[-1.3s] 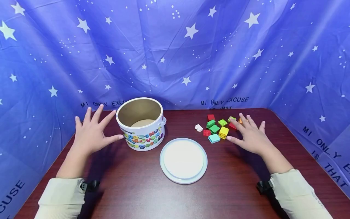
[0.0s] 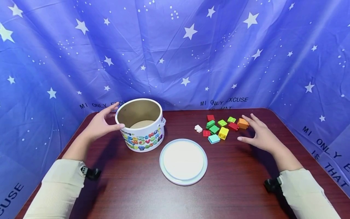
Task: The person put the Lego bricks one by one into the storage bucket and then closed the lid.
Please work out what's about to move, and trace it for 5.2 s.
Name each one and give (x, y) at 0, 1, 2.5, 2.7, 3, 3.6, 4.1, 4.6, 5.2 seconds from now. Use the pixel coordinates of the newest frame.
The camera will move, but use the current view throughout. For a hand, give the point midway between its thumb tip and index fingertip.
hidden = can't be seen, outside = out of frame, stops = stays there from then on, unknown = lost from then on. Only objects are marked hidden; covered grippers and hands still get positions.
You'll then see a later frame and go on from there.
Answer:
orange Lego brick: (243, 123) (243, 123) (244, 123) (245, 122) (241, 117) (229, 115) (221, 113) (211, 113) (202, 111)
right hand: (244, 127) (249, 122) (251, 122) (252, 121) (249, 117) (237, 114) (229, 113) (219, 111) (209, 110)

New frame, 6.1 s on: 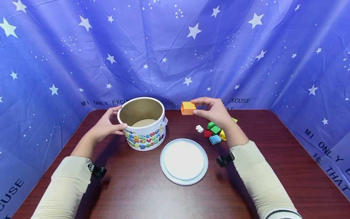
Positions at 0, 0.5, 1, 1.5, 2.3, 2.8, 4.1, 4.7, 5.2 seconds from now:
orange Lego brick: (188, 108) (177, 105) (165, 102) (156, 101) (133, 125) stops
right hand: (195, 106) (183, 103) (170, 99) (161, 99) (158, 100) (166, 102) (196, 114) (211, 119) (220, 121)

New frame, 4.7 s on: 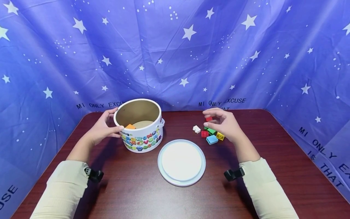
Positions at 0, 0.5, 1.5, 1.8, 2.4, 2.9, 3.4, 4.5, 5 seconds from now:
yellow Lego brick: (220, 136) (220, 136) (220, 136) (220, 136) (221, 133) (219, 133) (219, 132) (219, 125) (214, 121)
right hand: (207, 119) (216, 121) (227, 127) (228, 129) (225, 132) (224, 134) (221, 133) (223, 125) (218, 121)

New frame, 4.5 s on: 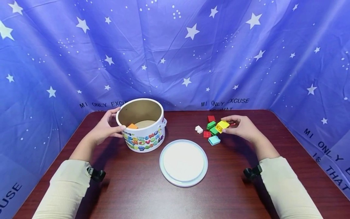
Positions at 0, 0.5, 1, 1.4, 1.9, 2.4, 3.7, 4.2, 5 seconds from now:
yellow Lego brick: (222, 127) (217, 122) (211, 117) (207, 114) (200, 109) (189, 105) (161, 102) (153, 105) hidden
right hand: (225, 125) (220, 122) (215, 117) (210, 113) (203, 108) (192, 104) (163, 101) (154, 103) (153, 104)

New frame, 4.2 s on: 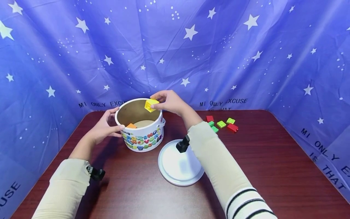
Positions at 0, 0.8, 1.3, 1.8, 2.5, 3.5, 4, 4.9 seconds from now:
right hand: (153, 103) (152, 103) (161, 103) (170, 110) (184, 117) (204, 126) (208, 132) (216, 139)

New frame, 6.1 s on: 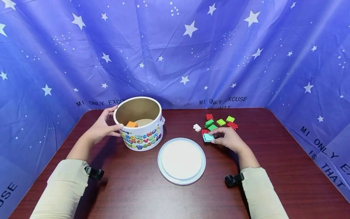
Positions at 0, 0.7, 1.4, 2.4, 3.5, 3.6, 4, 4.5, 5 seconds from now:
light blue Lego brick: (208, 138) (205, 135) (197, 137) (184, 128) (163, 110) (161, 109) (154, 105) (151, 106) hidden
right hand: (213, 139) (210, 136) (202, 137) (189, 127) (168, 110) (166, 109) (158, 105) (155, 106) (155, 104)

